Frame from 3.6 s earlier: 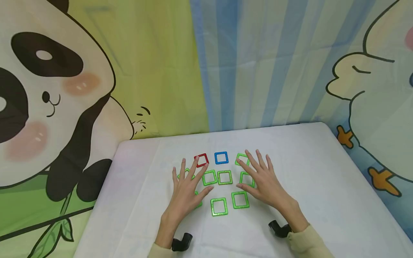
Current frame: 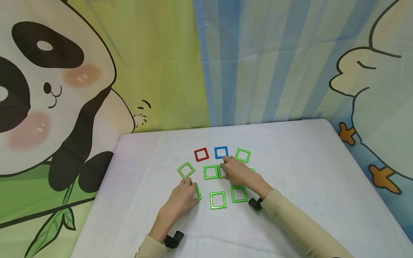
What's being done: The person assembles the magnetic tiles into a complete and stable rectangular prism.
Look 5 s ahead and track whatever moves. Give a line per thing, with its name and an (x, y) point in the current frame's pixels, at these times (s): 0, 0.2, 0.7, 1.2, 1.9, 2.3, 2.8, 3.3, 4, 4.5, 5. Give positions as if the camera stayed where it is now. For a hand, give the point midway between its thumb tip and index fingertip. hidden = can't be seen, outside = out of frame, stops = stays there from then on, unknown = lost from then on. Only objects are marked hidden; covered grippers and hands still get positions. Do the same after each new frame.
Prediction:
green square magnetic tile: (193, 194) (193, 194) (196, 187) (199, 178) (202, 169) stops
left hand: (194, 194) (194, 195) (196, 188) (202, 179) (202, 170) (202, 170) (202, 163) stops
right hand: (221, 173) (221, 173) (221, 173) (221, 173) (221, 173) (221, 173) (221, 173) (221, 172) (219, 179) (215, 195) (217, 200)

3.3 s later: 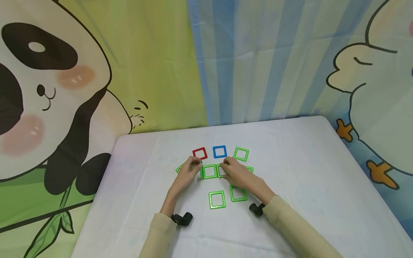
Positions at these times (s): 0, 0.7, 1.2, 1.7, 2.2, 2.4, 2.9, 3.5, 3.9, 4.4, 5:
green square magnetic tile: (217, 199) (217, 199) (217, 199) (217, 199) (218, 199) (216, 199) (217, 200) (213, 190) (211, 180) (210, 175) (209, 177)
right hand: (219, 172) (218, 179) (214, 194) (216, 200) (217, 201) (216, 200) (214, 194) (210, 185) (209, 179) (208, 176) (208, 175)

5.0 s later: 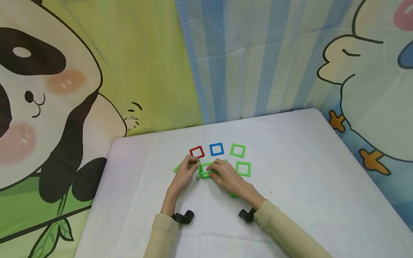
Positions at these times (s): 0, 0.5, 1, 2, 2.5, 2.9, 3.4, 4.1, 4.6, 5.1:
green square magnetic tile: (237, 191) (237, 191) (237, 191) (237, 190) (237, 189) (234, 185) (228, 177) (223, 172) stops
right hand: (206, 173) (218, 177) (229, 181) (232, 184) (232, 183) (228, 179) (223, 174) (218, 170) (217, 170) (225, 170)

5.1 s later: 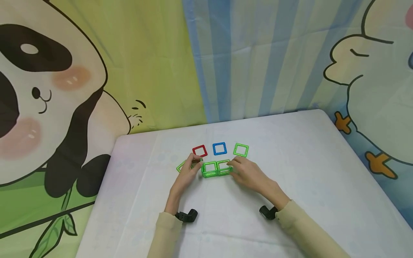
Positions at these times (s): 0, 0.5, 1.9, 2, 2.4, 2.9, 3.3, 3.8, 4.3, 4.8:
green square magnetic tile: (246, 169) (246, 169) (246, 168) (246, 168) (243, 166) (237, 164) (234, 163) stops
right hand: (227, 170) (238, 168) (243, 168) (242, 168) (239, 166) (235, 164) (233, 164) stops

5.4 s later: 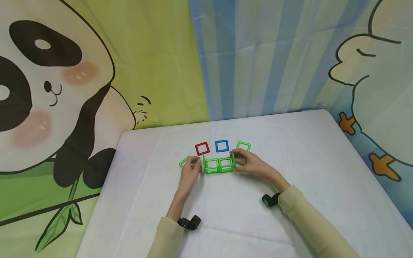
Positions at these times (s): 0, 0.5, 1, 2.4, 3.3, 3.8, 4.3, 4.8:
green square magnetic tile: (226, 163) (227, 169) (222, 177) (214, 181) stops
green square magnetic tile: (205, 164) (205, 163) (208, 159) stops
green square magnetic tile: (227, 168) (225, 174) (217, 183) (207, 183) stops
green square magnetic tile: (233, 161) (234, 169) (227, 182) (215, 188) stops
green square magnetic tile: (243, 148) (243, 148) (243, 148) (241, 148) (239, 154) (232, 159) (226, 162) (221, 162)
right hand: (231, 162) (231, 171) (230, 185) (237, 148) (237, 154) (230, 159) (223, 162) (219, 162)

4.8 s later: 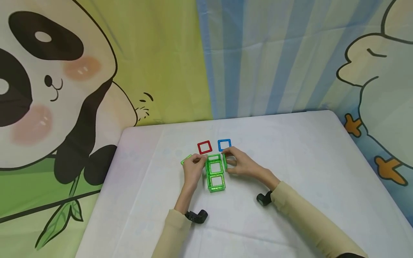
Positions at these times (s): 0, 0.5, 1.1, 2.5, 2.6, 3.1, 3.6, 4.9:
blue square magnetic tile: (225, 145) (225, 145) (225, 145) (228, 148) (228, 148) (234, 153) (235, 161) (227, 177)
right hand: (222, 162) (221, 163) (226, 154) (225, 147) (226, 148) (230, 153) (233, 164) (227, 179)

